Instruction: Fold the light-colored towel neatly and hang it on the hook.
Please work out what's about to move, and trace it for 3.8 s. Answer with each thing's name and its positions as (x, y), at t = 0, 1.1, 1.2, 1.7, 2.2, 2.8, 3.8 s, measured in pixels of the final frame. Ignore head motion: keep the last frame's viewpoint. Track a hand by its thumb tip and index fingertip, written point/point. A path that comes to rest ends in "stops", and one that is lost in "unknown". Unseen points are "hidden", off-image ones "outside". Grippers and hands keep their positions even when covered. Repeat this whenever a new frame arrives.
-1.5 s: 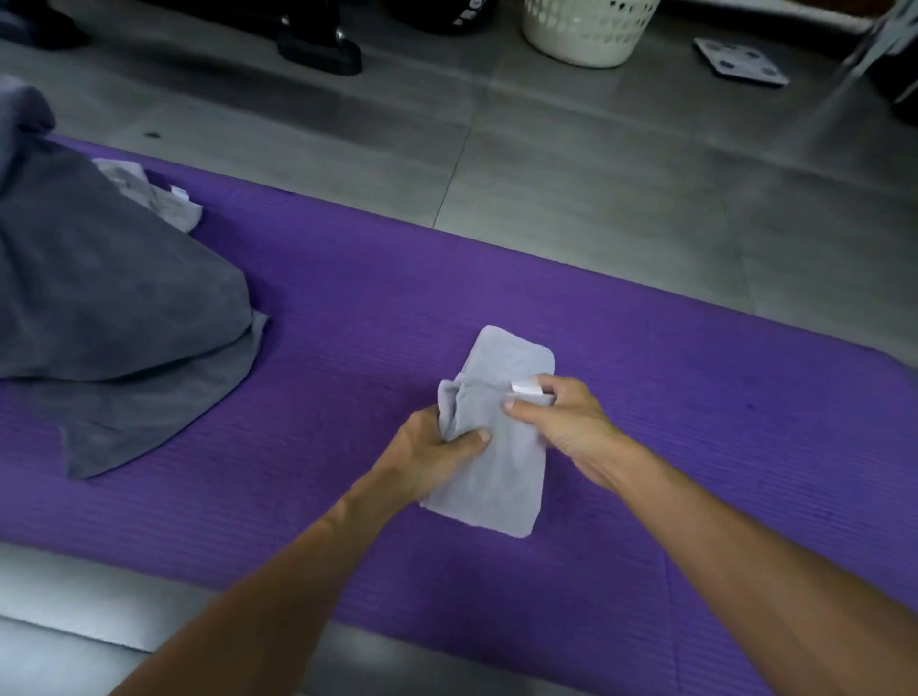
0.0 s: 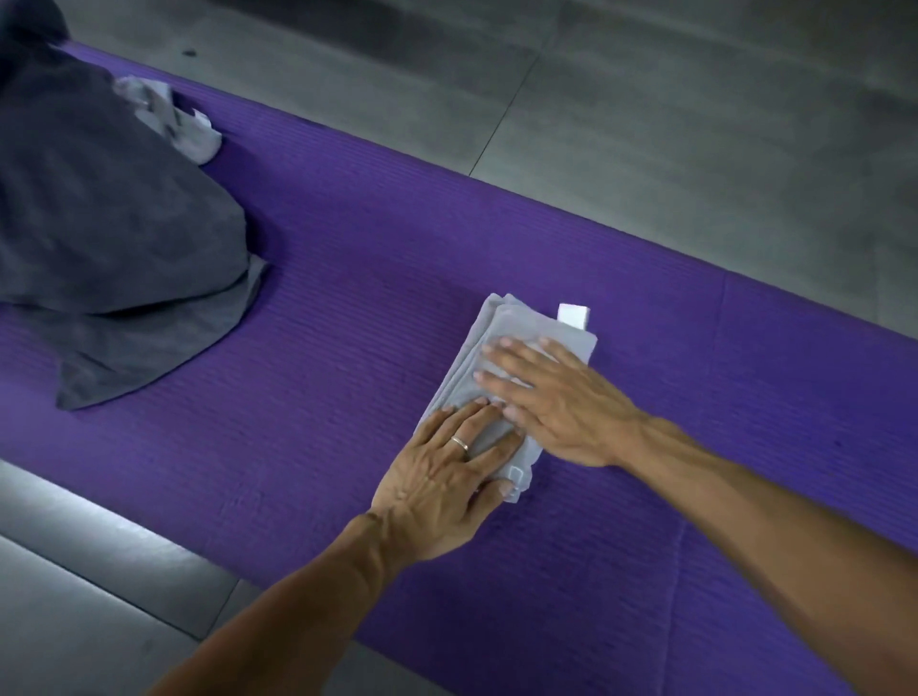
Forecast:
left hand: (511, 481)/(519, 426) (471, 362)/(450, 338) (472, 344)/(442, 321) unknown
right hand: (508, 400)/(481, 362) (526, 397)/(566, 362) (536, 396)/(584, 357) unknown

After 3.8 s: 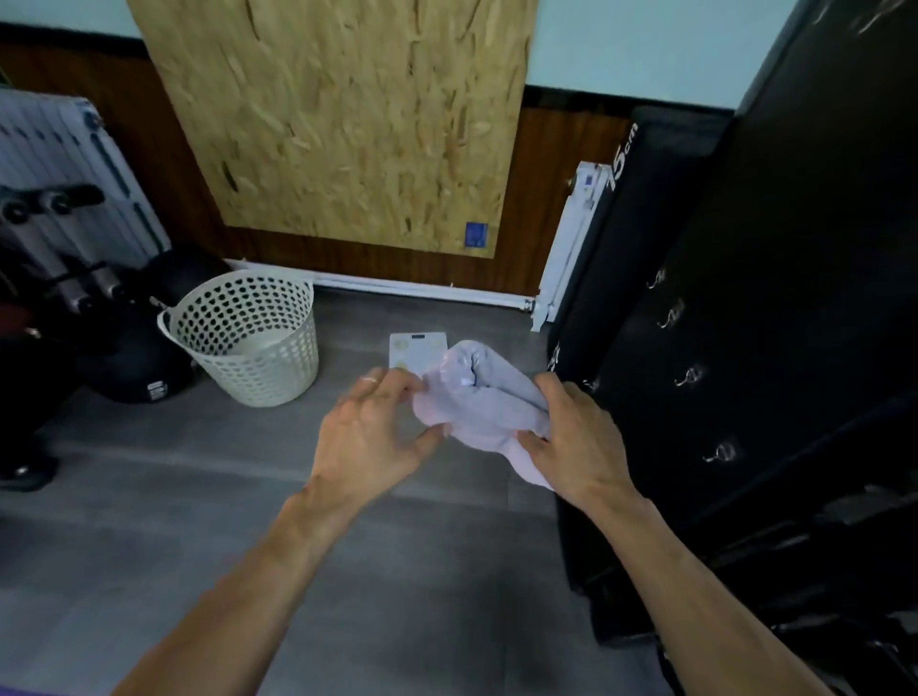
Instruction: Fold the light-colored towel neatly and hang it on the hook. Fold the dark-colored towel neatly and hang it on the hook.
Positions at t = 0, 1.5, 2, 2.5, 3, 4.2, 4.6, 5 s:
light gray towel: (485, 405) (608, 293) (617, 315) (623, 316) (616, 312) (624, 312) stops
left hand: (445, 431)/(418, 389) (637, 245)/(637, 246) (645, 279)/(648, 276) (631, 285)/(652, 282) (626, 285)/(654, 284) (553, 242)/(553, 236) (490, 312)/(485, 303) (431, 436)/(417, 418)
right hand: (519, 425)/(533, 395) (638, 269)/(638, 270) (647, 299)/(651, 299) (633, 301)/(647, 298) (632, 289)/(644, 292) (566, 228)/(572, 221) (507, 289)/(510, 271) (441, 397)/(430, 365)

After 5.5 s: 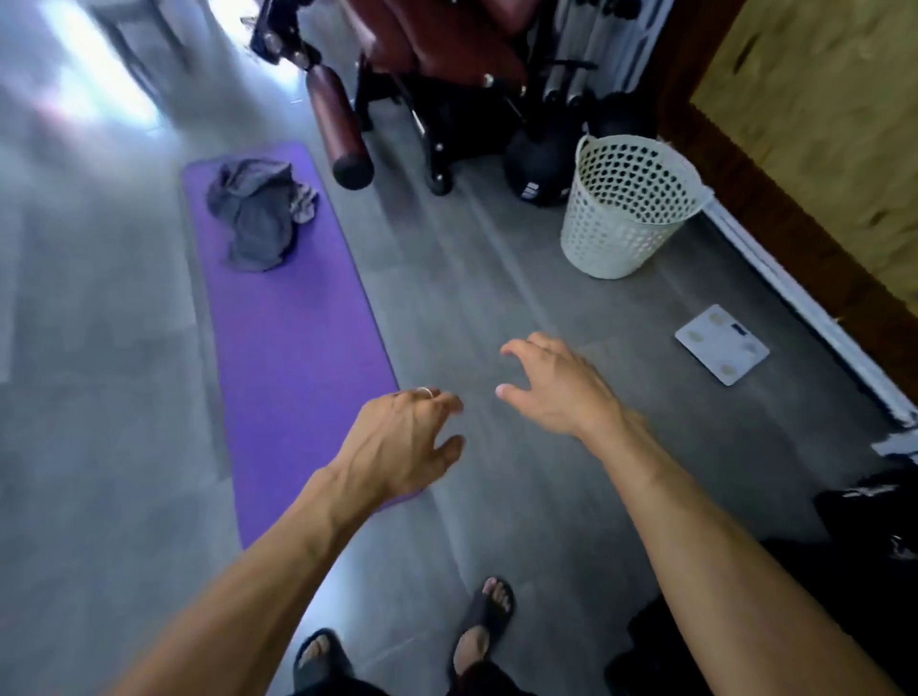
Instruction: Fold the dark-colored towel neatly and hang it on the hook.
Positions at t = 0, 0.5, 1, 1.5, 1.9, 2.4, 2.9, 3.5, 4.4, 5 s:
dark gray towel with logo: (250, 182) (250, 182) (250, 182) (250, 182) (250, 182) (250, 182) (251, 179) (264, 190) (280, 335) (299, 354)
left hand: (463, 434)/(460, 405) (63, 518)/(82, 484) outside outside outside (147, 188)/(153, 185) (216, 207)/(220, 186) (242, 190)/(254, 182) (281, 326)/(301, 327) (290, 390)/(311, 378)
right hand: (496, 384)/(504, 345) (124, 453)/(147, 408) outside outside (18, 132)/(41, 122) (183, 176)/(196, 169) (246, 188)/(249, 187) (262, 163)/(258, 163) (279, 368)/(309, 365) (325, 439)/(331, 443)

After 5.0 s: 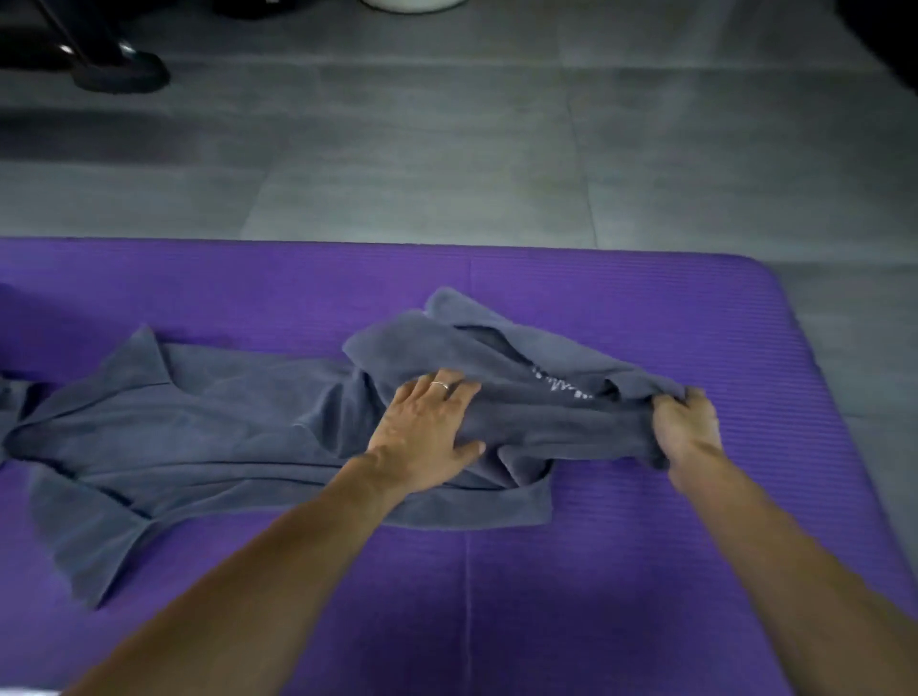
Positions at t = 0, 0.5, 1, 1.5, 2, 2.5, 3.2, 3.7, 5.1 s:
dark gray towel with logo: (359, 423) (444, 418) (480, 431) (522, 446) (512, 422) (497, 425) (442, 438) (404, 442) (287, 482)
left hand: (487, 440)/(480, 372) (629, 498)/(630, 417) (653, 463)/(649, 420) (555, 324)/(549, 319) (649, 558)/(645, 518) (512, 545)/(519, 528) (435, 621)/(456, 604) (153, 571)/(188, 517) (61, 614)/(58, 544)
right hand: (653, 393)/(650, 397) (690, 440)/(703, 417) (754, 436)/(774, 410) (718, 319)/(718, 306) (739, 542)/(738, 512) (675, 612)/(684, 588) (573, 674)/(573, 656) (301, 545)/(318, 508) (189, 340)/(185, 337)

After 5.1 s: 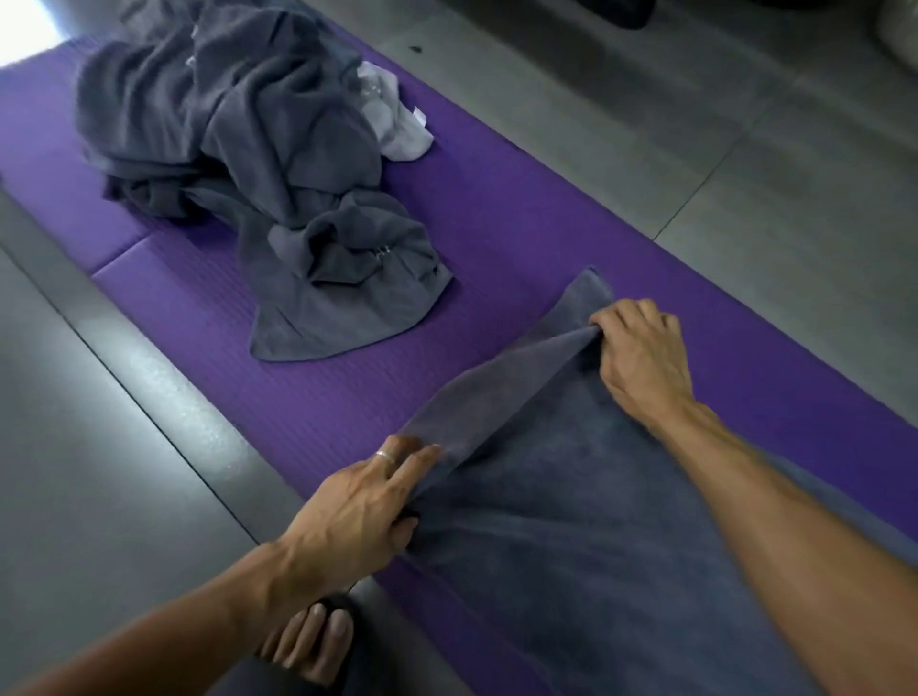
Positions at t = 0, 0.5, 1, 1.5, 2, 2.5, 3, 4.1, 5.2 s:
dark gray towel with logo: (631, 552) (586, 506) (557, 446) (581, 482) (570, 469) (579, 453) (604, 460) (616, 519) (738, 600)
left hand: (410, 520)/(432, 453) (395, 421)/(382, 433) (391, 410)/(348, 367) (416, 436)/(417, 434) (375, 401)/(356, 414) (405, 400)/(389, 356) (467, 400)/(452, 352) (635, 397)/(646, 341) outside/(839, 629)
right hand: (611, 339)/(599, 328) (578, 281)/(583, 287) (565, 228)/(570, 232) (537, 329)/(534, 326) (483, 300)/(465, 288) (443, 339)/(443, 300) (487, 306)/(487, 272) (730, 415)/(764, 401) outside

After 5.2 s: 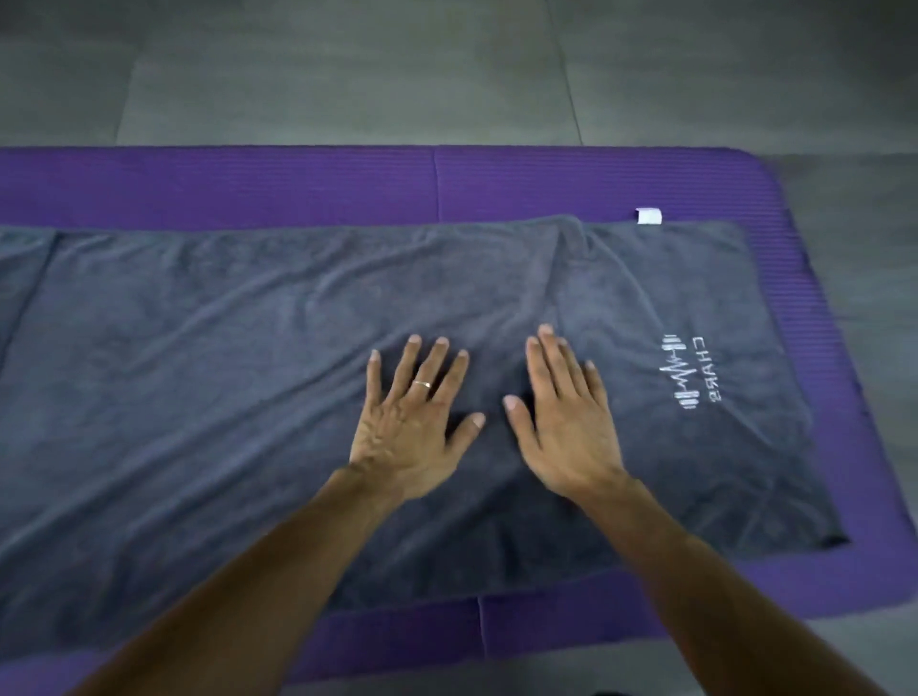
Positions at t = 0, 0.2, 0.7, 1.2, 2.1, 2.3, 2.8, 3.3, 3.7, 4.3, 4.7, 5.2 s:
dark gray towel with logo: (373, 402) (364, 411) (451, 414) (485, 413) (510, 373) (511, 367) (575, 376) (471, 405) (350, 421) (220, 480) (116, 494) (137, 447)
left hand: (477, 416)/(457, 351) (497, 423)/(472, 362) (659, 534)/(645, 461) (671, 549)/(654, 478) (668, 390)/(634, 321) (668, 390)/(631, 324) (800, 424)/(828, 417) (684, 413)/(686, 399) (526, 442)/(537, 455) (122, 476)/(131, 507) outside outside
right hand: (514, 398)/(537, 348) (644, 426)/(679, 387) (823, 527)/(867, 510) (766, 516)/(776, 476) (696, 291)/(683, 253) (760, 260)/(768, 220) (824, 348)/(824, 302) (710, 296)/(702, 262) (622, 283)/(607, 288) (254, 223)/(250, 218) outside outside

